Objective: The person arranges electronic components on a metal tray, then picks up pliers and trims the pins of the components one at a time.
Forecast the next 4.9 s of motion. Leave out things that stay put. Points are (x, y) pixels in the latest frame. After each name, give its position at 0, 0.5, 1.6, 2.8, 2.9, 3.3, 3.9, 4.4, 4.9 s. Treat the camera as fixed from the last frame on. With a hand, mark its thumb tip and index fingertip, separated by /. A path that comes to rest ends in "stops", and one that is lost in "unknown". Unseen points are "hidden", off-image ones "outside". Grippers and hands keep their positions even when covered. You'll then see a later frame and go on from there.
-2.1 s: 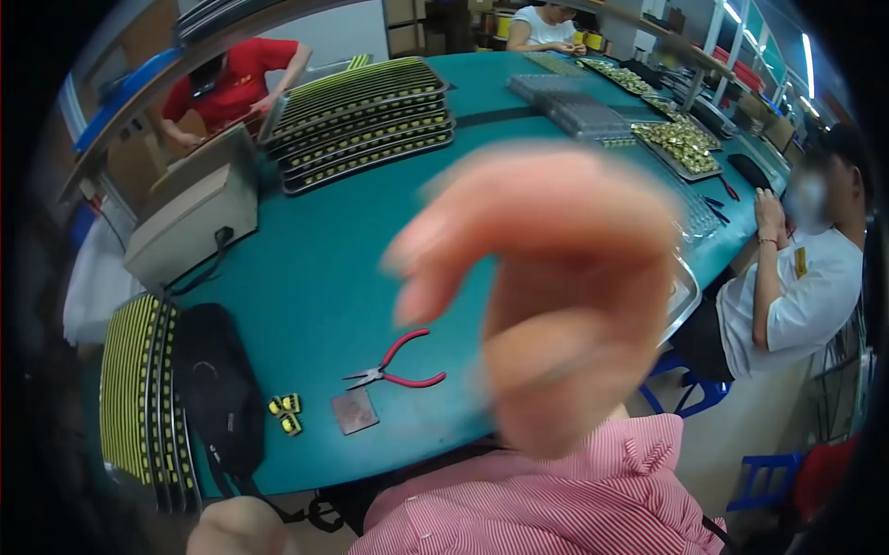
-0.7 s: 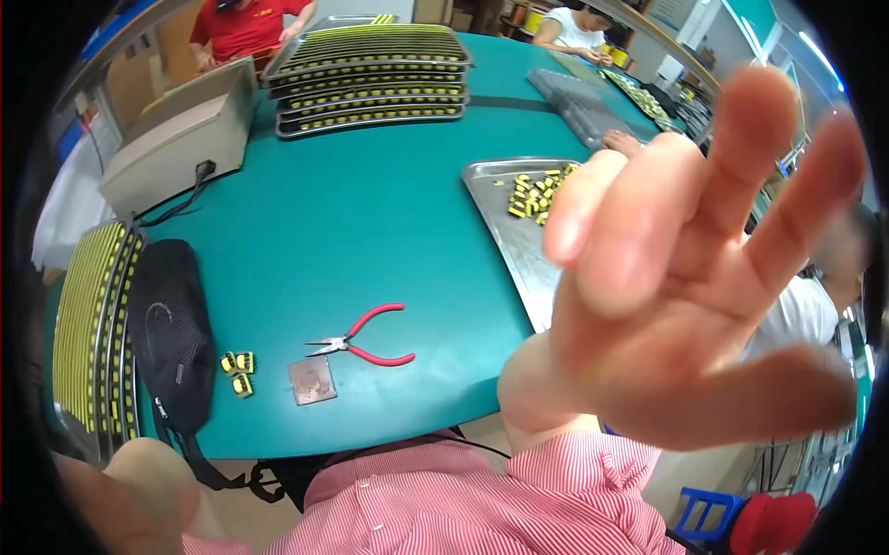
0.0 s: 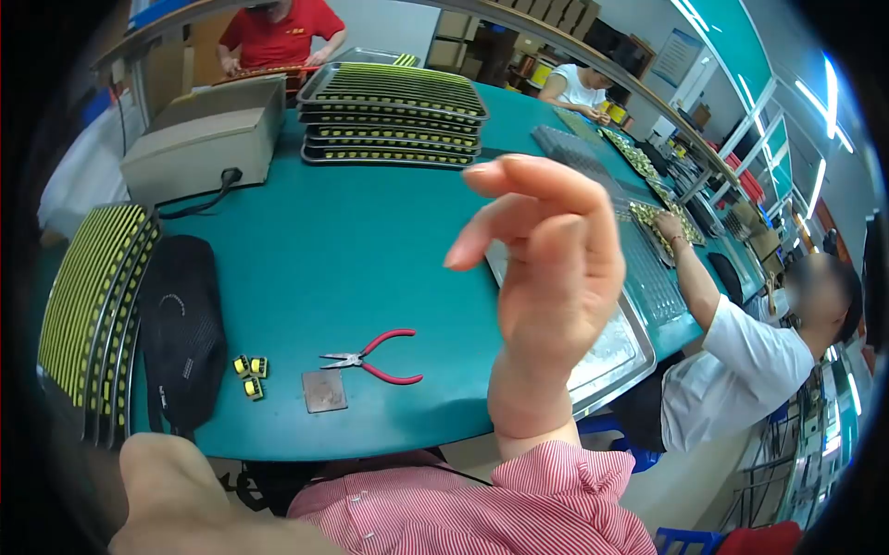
metal tray: (590, 330) (590, 330) (546, 287) (431, 242) (430, 242) (423, 241) (387, 249) stops
right hand: (532, 226)/(511, 165) (447, 158)/(450, 159) (571, 234)/(578, 233) (535, 230)/(547, 230) (534, 240)/(547, 237) (527, 239)/(539, 225) (490, 232)/(502, 216) (433, 270)/(435, 247) (374, 388)/(365, 342)

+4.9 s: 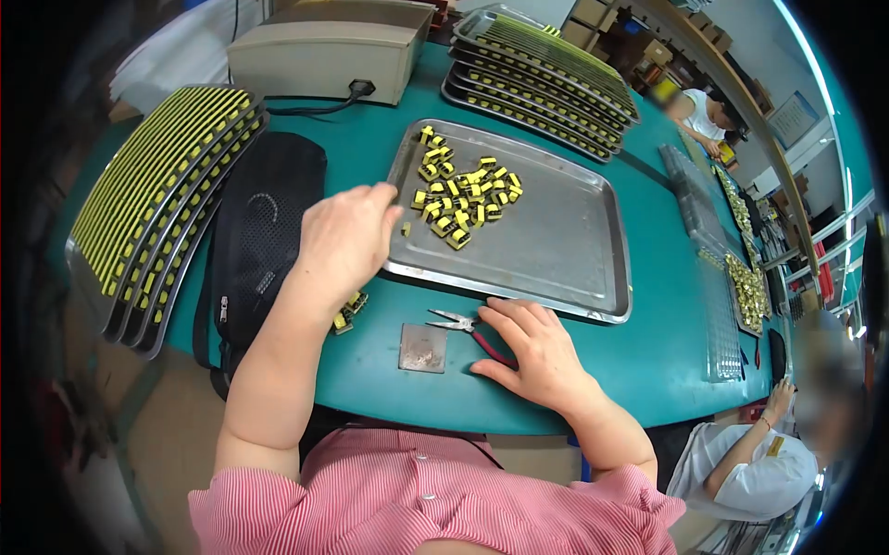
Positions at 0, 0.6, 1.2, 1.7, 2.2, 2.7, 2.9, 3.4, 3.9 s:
red-handled pliers: (472, 327) (495, 328) (561, 284) (549, 291) (546, 308) (541, 307) (544, 306) (583, 296) (611, 283)
pile of yellow and black components: (461, 194) (461, 194) (461, 194) (450, 194) (484, 209) (473, 216) (489, 220) (552, 269) (521, 253)
left hand: (394, 213)/(388, 199) (416, 233)/(409, 210) (460, 266)/(460, 235) (475, 153)/(456, 129) (528, 187)/(524, 184) (499, 151)/(496, 144) (552, 188)/(550, 184) (601, 277)/(606, 265) (618, 245)/(615, 232)
right hand: (482, 362)/(490, 312) (503, 348)/(505, 316) (554, 303)/(544, 294) (545, 306)/(561, 281) (546, 324)/(566, 291) (543, 323)/(565, 298) (546, 323)/(568, 299) (576, 306)/(597, 285) (600, 279)/(617, 267)

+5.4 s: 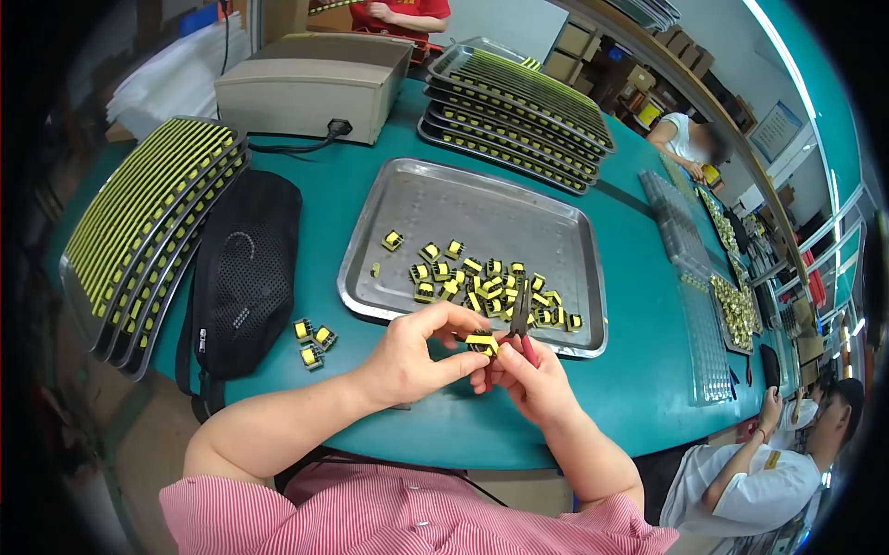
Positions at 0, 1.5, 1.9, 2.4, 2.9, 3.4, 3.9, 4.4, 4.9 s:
red-handled pliers: (521, 327) (503, 344) (504, 343) (505, 343) (507, 341) (506, 342) (505, 345) (511, 346) (511, 336)
yellow and black component: (481, 343) (453, 310) (454, 313) (453, 312) (451, 309) (450, 310) (449, 314) (453, 320) (449, 312)
left hand: (476, 361)/(478, 322) (465, 334)/(448, 300) (469, 337)/(448, 301) (460, 334)/(451, 301) (460, 330)/(450, 299) (459, 331)/(446, 298) (463, 335)/(444, 300) (465, 345)/(451, 307) (464, 335)/(448, 301)
right hand: (500, 348)/(485, 340) (487, 354)/(510, 339) (492, 353)/(513, 341) (490, 353)/(513, 338) (492, 349)/(517, 334) (491, 352)/(515, 337) (491, 353)/(516, 338) (499, 350)/(523, 343) (499, 343)/(522, 327)

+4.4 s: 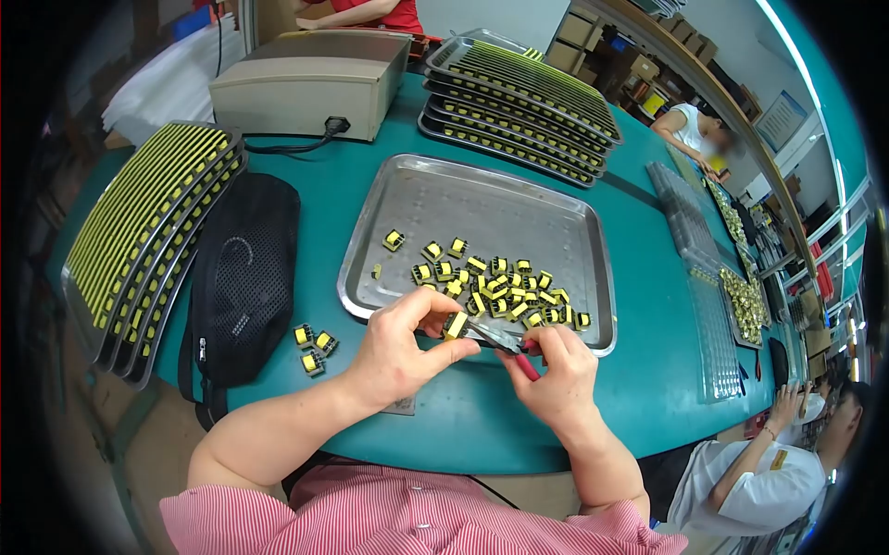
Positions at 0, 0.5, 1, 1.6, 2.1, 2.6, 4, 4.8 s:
left hand: (469, 350)/(454, 311) (467, 340)/(451, 304) (467, 343)/(452, 305) (463, 348)/(442, 316) (462, 327)/(461, 300) (462, 326)/(464, 299) (463, 330)/(463, 304) (459, 324)/(473, 285)

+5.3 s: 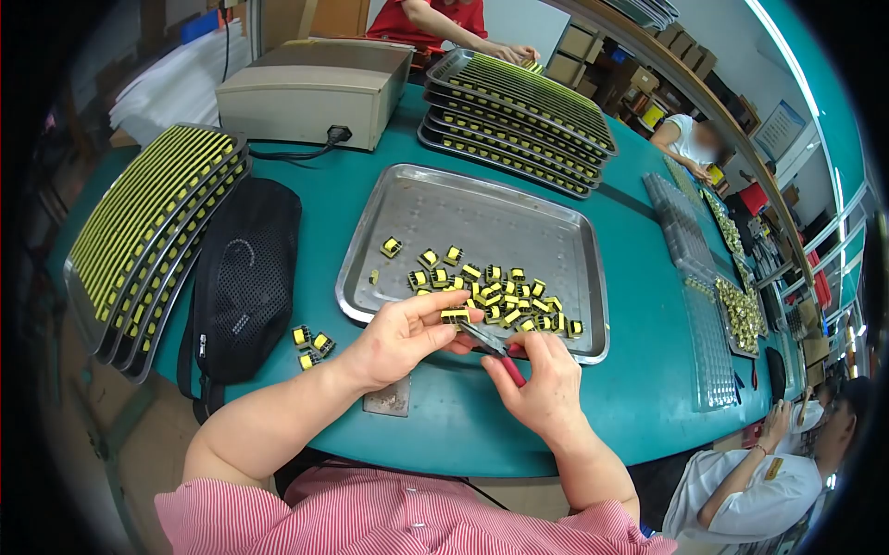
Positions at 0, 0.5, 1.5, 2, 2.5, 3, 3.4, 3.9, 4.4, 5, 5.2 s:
yellow and black component: (454, 316) (451, 316) (451, 319) (452, 322) (452, 320) (453, 316) (451, 315) (453, 314) (451, 315) (353, 283) (319, 271)
left hand: (453, 330)/(469, 293) (454, 332)/(461, 303) (456, 340)/(451, 308) (458, 345)/(448, 309) (458, 340)/(455, 311) (453, 332)/(459, 306) (452, 334)/(456, 304) (450, 326)/(458, 299) (447, 325)/(458, 299) (403, 259)/(404, 275) (355, 269)/(347, 272)

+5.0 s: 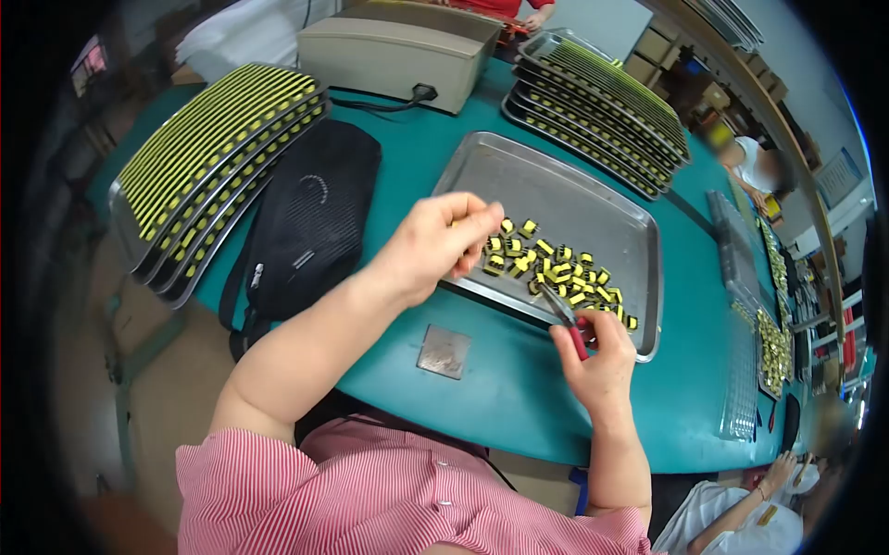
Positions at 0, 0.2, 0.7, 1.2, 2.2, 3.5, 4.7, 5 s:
red-handled pliers: (571, 322) (568, 327) (559, 330) (553, 331) (575, 321) (563, 327) stops
yellow and black component: (437, 234) (404, 216) hidden hidden (375, 244) stops
yellow and black component: (469, 209) (469, 209) (469, 209) (469, 209) (530, 275) (520, 288) stops
left hand: (498, 217)/(494, 233) (449, 217)/(438, 220) (415, 294)/(406, 289) (438, 256)/(430, 251) (524, 274)/(541, 257) (525, 308)/(532, 276) (521, 309)/(522, 275) (524, 314)/(520, 276)
right hand: (555, 331)/(581, 322) (553, 335)/(579, 324) (545, 340)/(571, 328) (541, 344)/(568, 332) (559, 328)/(584, 320) (547, 335)/(571, 327) stops

